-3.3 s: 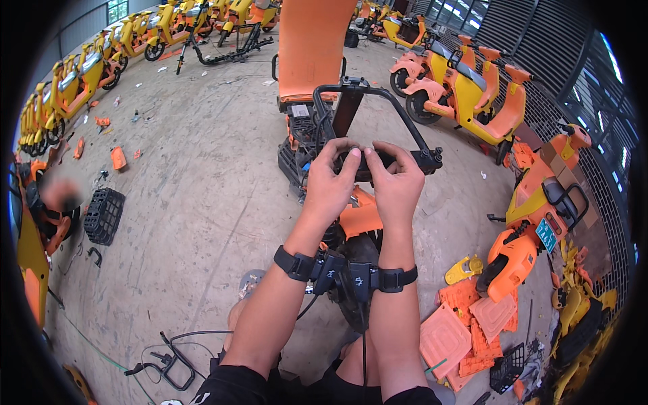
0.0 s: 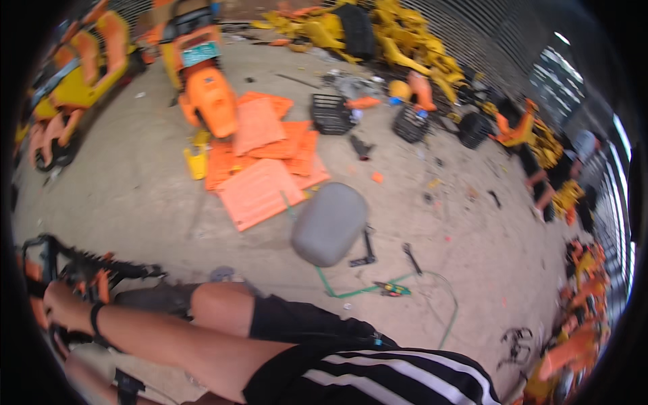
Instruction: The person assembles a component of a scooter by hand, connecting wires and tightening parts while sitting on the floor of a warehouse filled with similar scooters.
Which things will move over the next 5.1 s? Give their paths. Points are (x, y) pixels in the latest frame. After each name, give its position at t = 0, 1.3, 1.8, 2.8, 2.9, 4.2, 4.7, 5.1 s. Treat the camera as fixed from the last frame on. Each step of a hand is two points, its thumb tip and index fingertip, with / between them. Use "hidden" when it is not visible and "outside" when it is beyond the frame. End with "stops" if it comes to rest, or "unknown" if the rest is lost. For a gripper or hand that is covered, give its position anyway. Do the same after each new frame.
right hand: (55, 294)/(54, 289) (55, 312)/(50, 305) (51, 310)/(49, 305) (54, 304)/(46, 295) (53, 305)/(46, 296) unknown

